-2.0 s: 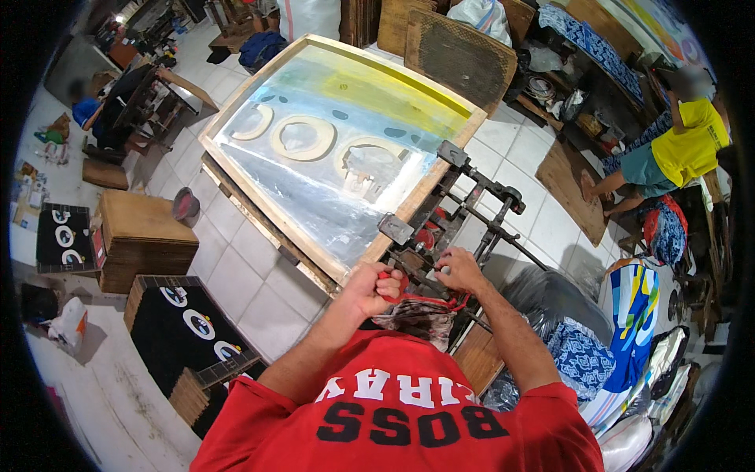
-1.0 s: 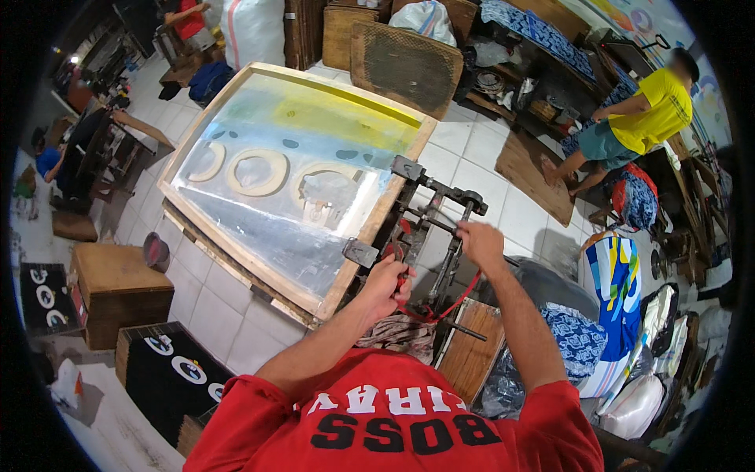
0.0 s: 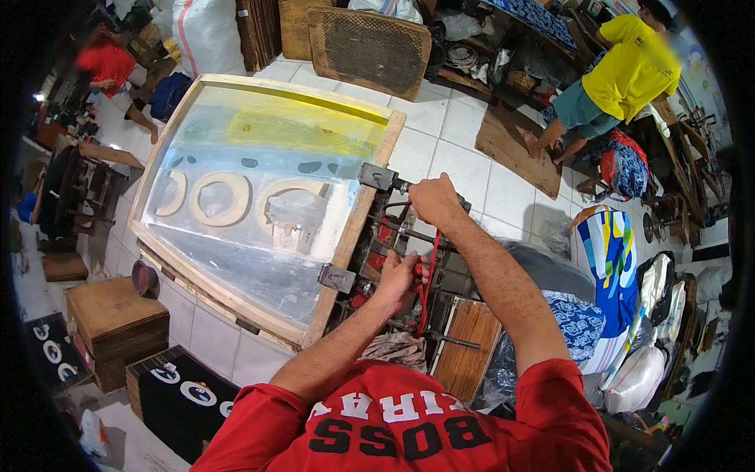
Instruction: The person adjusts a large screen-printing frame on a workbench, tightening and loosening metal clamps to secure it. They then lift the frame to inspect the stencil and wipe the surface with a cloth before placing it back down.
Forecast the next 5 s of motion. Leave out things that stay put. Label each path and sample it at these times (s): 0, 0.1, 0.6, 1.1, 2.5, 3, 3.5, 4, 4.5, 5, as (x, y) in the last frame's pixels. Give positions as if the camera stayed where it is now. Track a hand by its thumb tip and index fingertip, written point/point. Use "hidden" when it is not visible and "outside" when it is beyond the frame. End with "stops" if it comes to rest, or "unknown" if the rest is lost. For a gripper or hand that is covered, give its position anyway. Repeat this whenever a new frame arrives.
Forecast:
long metal ring wrench: (401, 204) (401, 205) (403, 210) (403, 210) (408, 215) (414, 207) (416, 203) (391, 226) (363, 230) (471, 300)
red cord: (427, 283) (428, 282) (426, 289) (422, 285) (404, 301) (412, 280) (413, 287) (415, 256) (405, 285) (430, 299)
left hand: (413, 250)/(420, 258) (415, 250)/(417, 254) (412, 240)/(410, 244) (399, 226)/(406, 229) (352, 216)/(362, 218) (390, 204)/(392, 202) (404, 220)/(409, 225) (415, 284)/(392, 252) (282, 345)/(277, 334) (298, 363)/(293, 352)
right hand: (422, 204)/(419, 205) (422, 205)/(421, 206) (422, 210)/(422, 214) (424, 220)/(424, 218) (421, 224)/(423, 218) (425, 218)/(428, 220) (415, 216)/(420, 234) (402, 240)/(403, 238) (384, 248)/(394, 244) (469, 313)/(474, 309)

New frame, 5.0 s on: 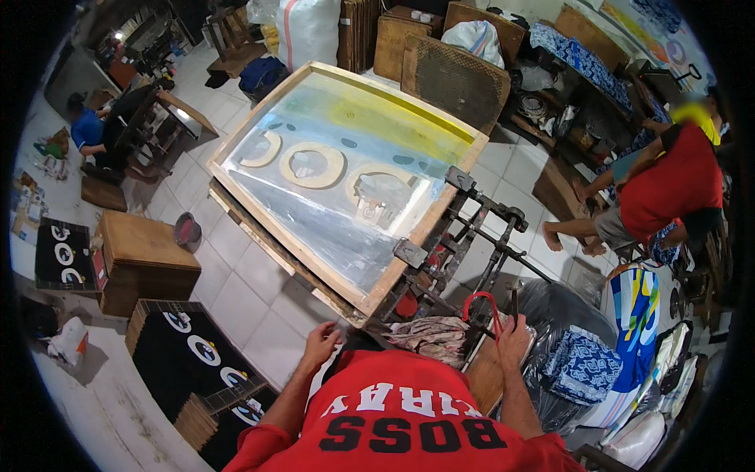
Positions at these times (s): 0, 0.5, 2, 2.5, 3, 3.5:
long metal ring wrench: (514, 307) (513, 305) (493, 308) (481, 295) (465, 278) (448, 286)
red cord: (479, 300) (484, 302) (472, 302) (478, 306) (451, 326) (439, 334)
left hand: (339, 333)/(335, 323) (304, 344)/(305, 334) (361, 357)/(363, 351) (412, 323)/(415, 317) (453, 293)/(457, 298) (400, 326)/(404, 334)
right hand: (511, 317)/(515, 317) (509, 317)/(515, 319) (493, 318)/(502, 314) (521, 313)/(523, 314) (464, 304)/(464, 296) (458, 298)/(455, 289)

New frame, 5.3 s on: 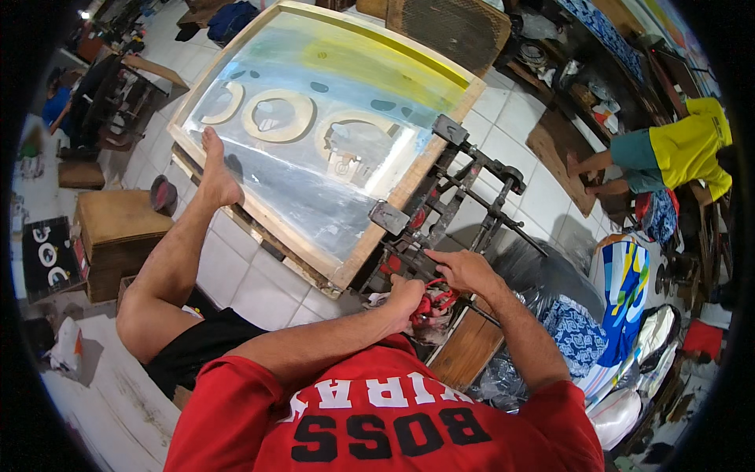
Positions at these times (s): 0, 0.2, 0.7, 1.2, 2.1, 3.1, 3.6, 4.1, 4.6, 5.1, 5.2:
long metal ring wrench: (425, 256) (424, 252) (422, 257) (419, 255) (472, 235) (476, 172) (475, 177) (470, 167) (465, 157) (465, 148) (465, 150)
small metal wrench: hidden hidden hidden hidden (399, 284) (440, 201) (447, 200) (453, 200) (451, 203) hidden hidden
red cord: (436, 301) (443, 296) (444, 300) (442, 296) (445, 291) (472, 249) (473, 236) (480, 229) (492, 212) (479, 184) (483, 181)
left hand: (422, 287)/(423, 285) (419, 282)/(398, 278) (418, 281)/(403, 282) (419, 283)/(403, 279) (397, 286)/(401, 285) (453, 204)/(453, 206) (474, 205)/(468, 208) (481, 205)/(471, 208) (494, 212)/(446, 209) (481, 210)/(449, 181) (495, 215)/(479, 185)
right hand: (441, 271)/(430, 253) (443, 269)/(426, 254) (441, 273)/(425, 256) (439, 272)/(429, 262) (482, 235)/(476, 222) (500, 183)/(487, 174) (499, 191)/(487, 183) (499, 185)/(488, 176) (478, 154)/(481, 158) (465, 122)/(459, 128) (465, 122)/(458, 128)

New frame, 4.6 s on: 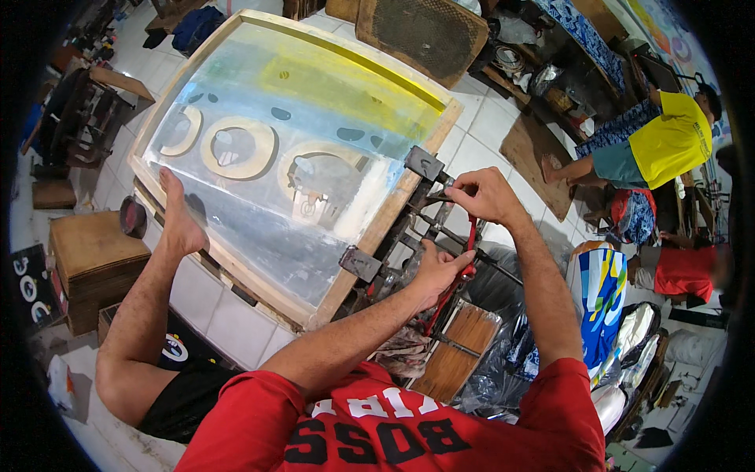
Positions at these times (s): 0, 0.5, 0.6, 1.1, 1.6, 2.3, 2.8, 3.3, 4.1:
long metal ring wrench: (441, 197) (441, 192) (442, 194) (448, 192) (449, 189) (446, 206) (497, 199) (501, 214) (500, 212)
small metal wrench: (425, 242) hidden hidden hidden hidden (428, 244) (422, 241) (416, 241) (404, 245)
red cord: (468, 254) (456, 233) (459, 228) (461, 217) (461, 221) (454, 264) (459, 264) (456, 264) (446, 264)
left hand: (470, 253)/(420, 245) (457, 252)/(423, 223) (472, 258)/(456, 229) (491, 245)/(474, 235) (494, 252)/(474, 223) (439, 244)/(443, 249) (439, 239)/(448, 245) (433, 237)/(433, 242) (419, 250)/(417, 251)
right hand: (455, 196)/(458, 197) (442, 164)/(435, 167) (442, 164)/(434, 168) (448, 161)/(433, 165) (460, 159)/(444, 164) (461, 197)/(456, 191) (508, 218)/(505, 210) (501, 237)/(499, 228) (498, 238)/(496, 228)

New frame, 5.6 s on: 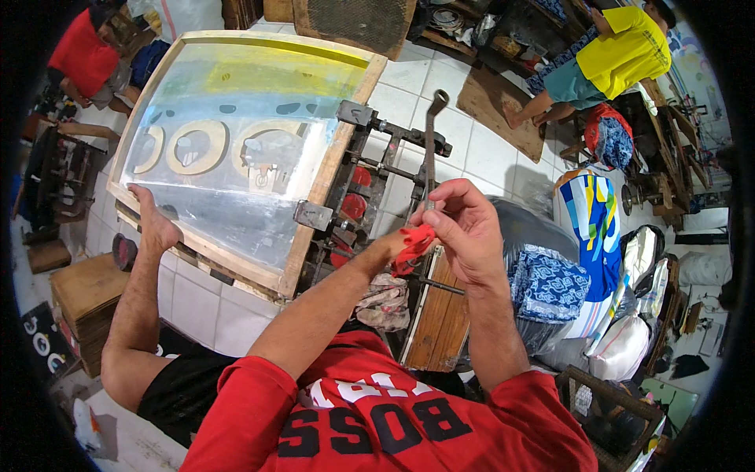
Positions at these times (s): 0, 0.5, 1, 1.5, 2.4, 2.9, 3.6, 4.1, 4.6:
wooden screen-printing frame: (238, 151) (238, 151) (238, 151) (238, 151) (238, 151) (238, 151) (230, 137) (225, 138) (220, 137)
long metal ring wrench: (431, 144) (429, 209) (395, 215) hidden hidden hidden hidden hidden hidden
red cord: (413, 245) (417, 232) (391, 254) stops
left hand: (444, 227)/(453, 218) (262, 223)/(270, 221) (225, 250)/(221, 249) (243, 265)/(217, 252) (225, 262)/(206, 253) (194, 312)/(194, 310) (142, 329)/(146, 328) (98, 180)/(109, 178) (67, 160)/(78, 155)
right hand: (424, 217)/(430, 193) (428, 191)/(415, 191) (413, 203)/(413, 200) (417, 208)/(409, 203) (466, 265)/(462, 255) (266, 276)/(271, 251) (169, 231)/(170, 206) (156, 230)/(153, 209) (201, 248)/(191, 237)

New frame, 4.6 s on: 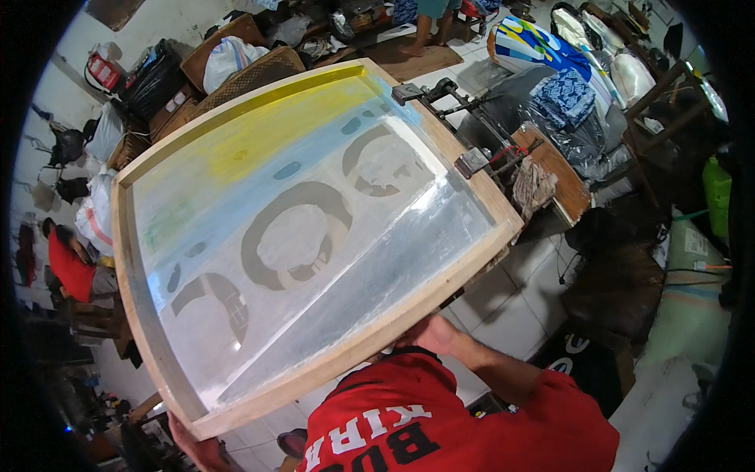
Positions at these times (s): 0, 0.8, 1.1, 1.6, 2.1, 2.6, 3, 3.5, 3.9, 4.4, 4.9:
wooden screen-printing frame: (301, 242) (282, 249) (279, 251) (277, 254) (277, 253) (278, 253) (279, 251) (277, 253) (279, 254) (278, 228) (151, 136)
left hand: (171, 412)/(178, 395) (145, 450)/(138, 441) (134, 454)/(131, 444) (136, 458)/(130, 448) (137, 459)/(130, 450) (138, 457)/(133, 448) (136, 453)/(131, 443) (139, 456)/(130, 447) (138, 448)/(128, 439) (132, 449)/(133, 428) unknown

